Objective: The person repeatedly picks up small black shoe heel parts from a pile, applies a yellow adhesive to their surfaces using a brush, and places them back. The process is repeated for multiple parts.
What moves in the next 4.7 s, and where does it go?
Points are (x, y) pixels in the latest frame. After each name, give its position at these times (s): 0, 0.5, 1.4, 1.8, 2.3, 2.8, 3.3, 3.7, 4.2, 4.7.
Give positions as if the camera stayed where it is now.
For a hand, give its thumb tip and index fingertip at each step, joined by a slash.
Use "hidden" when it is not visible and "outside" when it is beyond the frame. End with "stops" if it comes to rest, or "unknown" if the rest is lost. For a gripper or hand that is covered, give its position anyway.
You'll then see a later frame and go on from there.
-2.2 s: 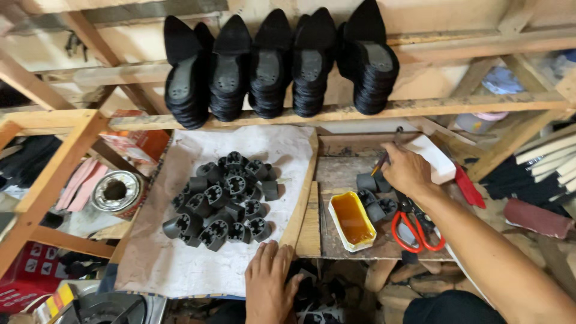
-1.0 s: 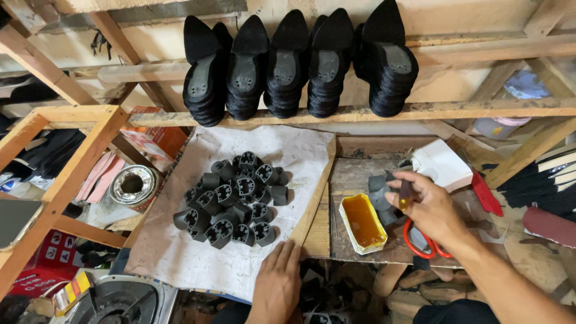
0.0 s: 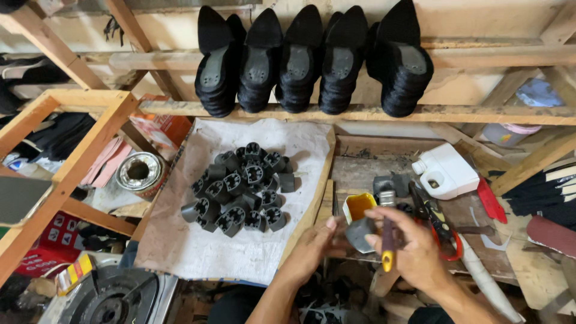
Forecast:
glue brush with maroon and yellow handle: (388, 232) (375, 231) (380, 241) (339, 280) (343, 273) (370, 239) (369, 224) (370, 243) (320, 306) (353, 277)
black plastic shoe heel: (361, 235) (290, 286) (289, 287) (309, 287) (303, 287) (289, 288) (295, 304) (297, 301) (304, 314) (304, 317)
left hand: (331, 223)/(343, 220) (291, 306)/(292, 272) (288, 306)/(278, 264) (304, 307)/(292, 253) (296, 306)/(284, 252) (293, 305)/(282, 265) (296, 321)/(289, 290) (299, 319)/(289, 284) outside/(290, 284) outside/(290, 287)
right hand: (370, 242)/(374, 210) (365, 240)/(362, 234) (370, 251)/(372, 258) (324, 298)/(325, 286) (327, 294)/(324, 290) (350, 261)/(350, 253) (357, 236)/(359, 231) (356, 262)/(354, 256) (306, 321)/(307, 305) (337, 297)/(334, 286)

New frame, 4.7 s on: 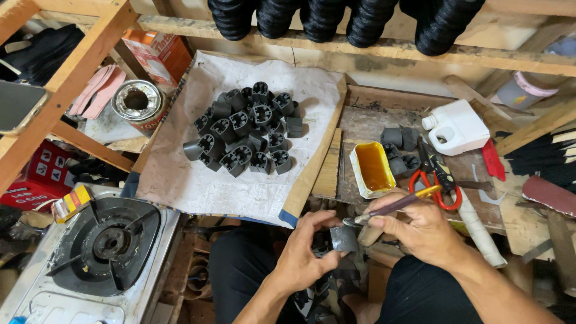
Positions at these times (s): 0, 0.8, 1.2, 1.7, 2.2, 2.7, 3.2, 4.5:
glue brush with maroon and yellow handle: (393, 206) (393, 203) (391, 249) (408, 231) (382, 239) (384, 216) (380, 251) (425, 117)
black plastic shoe heel: (344, 238) (343, 237) (334, 222) (346, 223) (332, 228) (330, 231) (318, 215) hidden
black plastic shoe heel: (409, 139) (409, 139) (409, 139) (409, 139) (409, 139) (409, 139) (409, 139) (422, 126)
left hand: (341, 255)/(331, 212) (338, 240)/(327, 207) (323, 224)/(324, 210) (344, 236)/(331, 214) (332, 239)/(322, 218) (320, 234)/(313, 212) (317, 219)/(297, 196) (343, 257)/(337, 247)
right hand: (376, 223)/(372, 214) (373, 220)/(369, 212) (359, 254)/(365, 237) (380, 239)/(384, 226) (366, 247)/(368, 233) (360, 226)/(361, 214) (359, 259)/(360, 246) (410, 119)/(427, 96)

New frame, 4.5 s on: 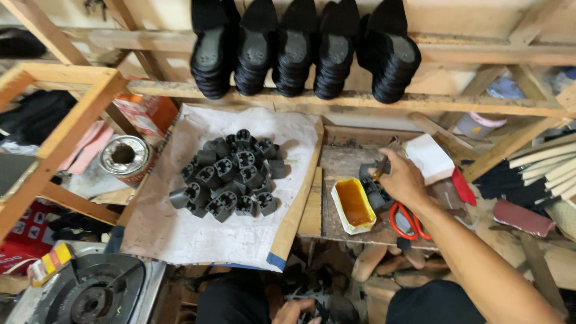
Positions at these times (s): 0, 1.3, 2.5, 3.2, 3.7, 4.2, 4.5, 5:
glue brush with maroon and yellow handle: (382, 167) (386, 209) (376, 247) (377, 265) (386, 230) (378, 204) (368, 209) (382, 212)
black plastic shoe heel: (383, 173) (318, 313) (326, 289) (332, 285) (317, 296) (324, 309) (325, 293) (314, 273)
left hand: (321, 313)/(314, 301) (320, 306)/(323, 297) (323, 309)/(305, 273) (330, 305)/(309, 269) (322, 310)/(310, 276) (326, 320)/(316, 296) (329, 304)/(319, 282) (315, 287)/(294, 253)
right hand: (368, 170)/(380, 148) (379, 217)/(373, 212) (367, 267)/(364, 260) (359, 285)/(356, 274) (367, 249)/(366, 245) (369, 215)/(374, 210) (362, 215)/(365, 210) (372, 225)/(370, 223)

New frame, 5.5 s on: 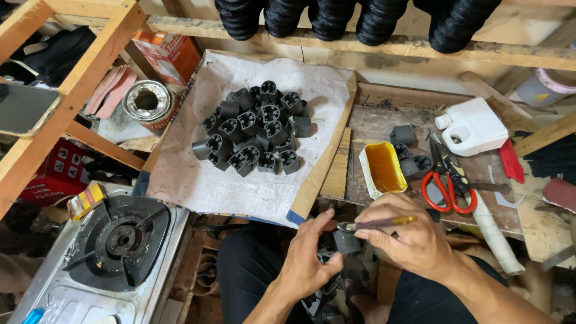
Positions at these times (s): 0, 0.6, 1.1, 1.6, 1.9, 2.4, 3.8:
glue brush with maroon and yellow handle: (378, 224) (383, 215) (381, 207) (382, 262) (400, 247) (382, 248) (365, 269)
black plastic shoe heel: (347, 240) (346, 245) (345, 255) (329, 233) (327, 234) (328, 240) (320, 229)
left hand: (338, 255)/(329, 210) (346, 266)/(328, 217) (340, 262)/(332, 217) (317, 233)/(321, 219) (328, 246)/(302, 216) (327, 261)/(304, 227) (313, 234)/(300, 212)
right hand: (360, 237)/(364, 223) (373, 233)/(369, 226) (371, 228)/(364, 221) (351, 267)/(356, 252) (373, 261)/(374, 249) (368, 259)/(367, 251) (347, 271)/(352, 258)

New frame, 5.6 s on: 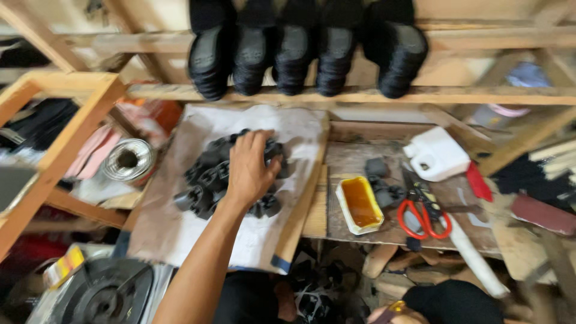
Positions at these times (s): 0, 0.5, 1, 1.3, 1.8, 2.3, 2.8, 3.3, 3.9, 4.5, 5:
glue brush with maroon and yellow handle: hidden hidden hidden (458, 273) (381, 220) (408, 225) (374, 299) (382, 300) (397, 223) (402, 229) (387, 277)
black plastic shoe heel: (252, 144) (229, 157) stops
black plastic shoe heel: (376, 167) (394, 164) (391, 151) (338, 237) (323, 323) (330, 309) (344, 311) (339, 313) (329, 305) (326, 279) (342, 282)
left hand: (279, 159)/(272, 132) (419, 161)/(397, 148) (411, 161)/(397, 140) (350, 245)/(343, 228) outside/(311, 317) outside/(308, 301) outside/(320, 293) outside/(315, 299) outside/(325, 303) (329, 306)/(319, 279) (340, 314)/(325, 271)

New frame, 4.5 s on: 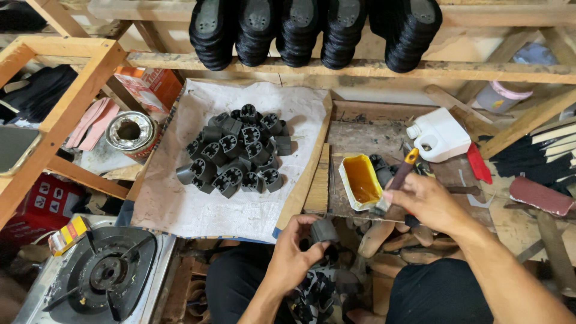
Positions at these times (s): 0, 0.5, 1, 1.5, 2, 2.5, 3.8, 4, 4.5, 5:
glue brush with maroon and yellow handle: (399, 179) (383, 210) (390, 202) (383, 201) (382, 238) (390, 226) (359, 270) (374, 262) (405, 261) (398, 176)
black plastic shoe heel: (324, 231) (340, 233) (341, 240) (334, 247) (319, 230) (312, 235) (302, 229) (305, 215) (292, 153) (300, 154)
left hand: (327, 245)/(319, 223) (337, 248)/(324, 212) (338, 254)/(321, 216) (331, 257)/(313, 212) (309, 231)/(314, 219) (301, 238)/(303, 223) (300, 237)/(290, 219) (309, 225)/(289, 203) (305, 183)/(298, 163) (323, 248)/(318, 253)
right hand: (386, 194)/(386, 190) (363, 226)/(363, 218) (371, 223)/(367, 216) (366, 222)/(361, 214) (349, 245)/(352, 229) (357, 243)/(358, 230) (336, 271)/(342, 257) (351, 269)/(353, 258) (384, 267)/(388, 255) (400, 186)/(394, 159)

